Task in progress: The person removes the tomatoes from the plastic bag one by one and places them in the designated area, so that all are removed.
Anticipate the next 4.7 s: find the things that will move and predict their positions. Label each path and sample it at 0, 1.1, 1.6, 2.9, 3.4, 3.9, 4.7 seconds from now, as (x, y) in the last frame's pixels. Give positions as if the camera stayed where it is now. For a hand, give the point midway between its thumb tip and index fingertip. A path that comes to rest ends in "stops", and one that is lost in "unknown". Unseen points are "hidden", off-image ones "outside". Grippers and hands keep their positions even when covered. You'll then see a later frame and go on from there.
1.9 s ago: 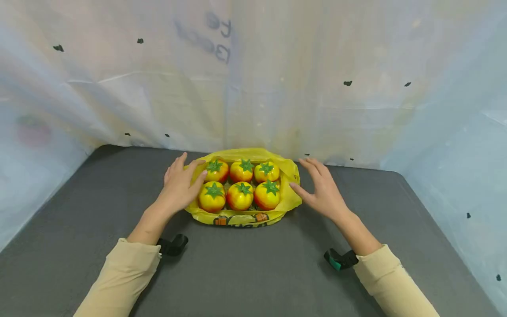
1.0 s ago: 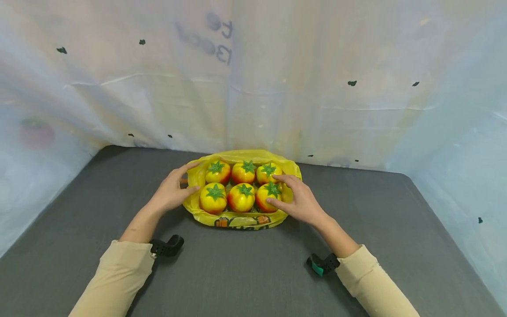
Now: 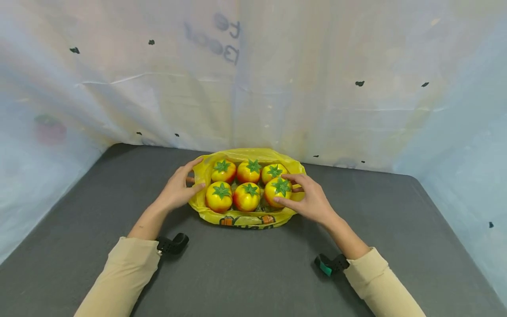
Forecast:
yellow-red tomato: (278, 192) (315, 173) (322, 172) (323, 176) stops
right hand: (276, 190) (316, 170) (322, 169) (320, 163) (298, 159) (273, 166) (270, 173)

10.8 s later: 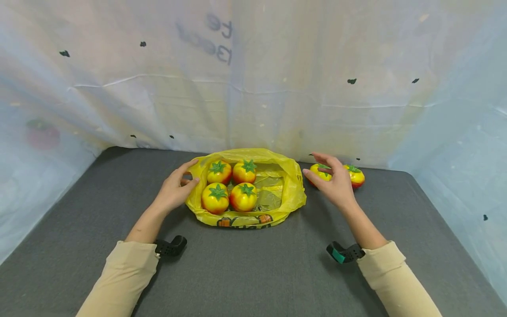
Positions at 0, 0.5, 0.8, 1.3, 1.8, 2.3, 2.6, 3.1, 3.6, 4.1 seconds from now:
yellow-red tomato: (243, 196) (243, 196) (243, 196) (243, 196) (243, 196) (243, 197) (243, 197) (252, 193) (267, 189) (285, 182)
right hand: (307, 163) (289, 167) (277, 169) (257, 181) (246, 191) (241, 196) (241, 196) (251, 191) (266, 187) (285, 180)

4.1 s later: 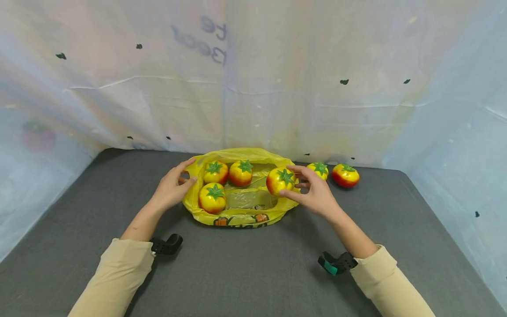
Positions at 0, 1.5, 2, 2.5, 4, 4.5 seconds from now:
yellow-red tomato: (280, 181) (337, 177) (351, 177) (369, 176) (375, 180) (373, 180)
right hand: (281, 180) (337, 174) (353, 174) (371, 173) (378, 175) (377, 177)

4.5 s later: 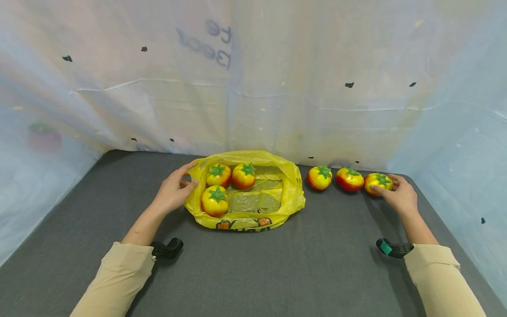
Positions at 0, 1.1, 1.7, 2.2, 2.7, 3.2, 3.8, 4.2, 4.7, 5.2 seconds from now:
right hand: (381, 180) (352, 163) (321, 167) (303, 166) (286, 167) (269, 167) (251, 168) (245, 170) (242, 172) (241, 174)

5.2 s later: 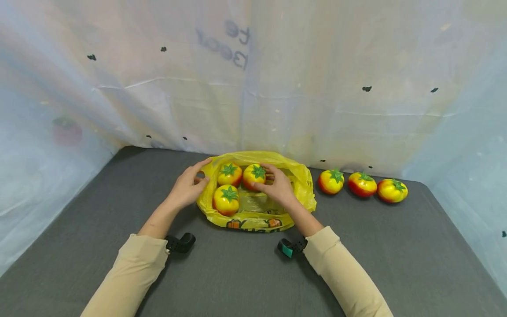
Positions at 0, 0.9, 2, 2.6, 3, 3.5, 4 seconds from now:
yellow-red tomato: (254, 177) (265, 184) (296, 187) (309, 192) (319, 193) (329, 198) (332, 205)
right hand: (252, 174) (263, 183) (295, 187) (308, 190) (319, 193) (329, 197) (332, 203)

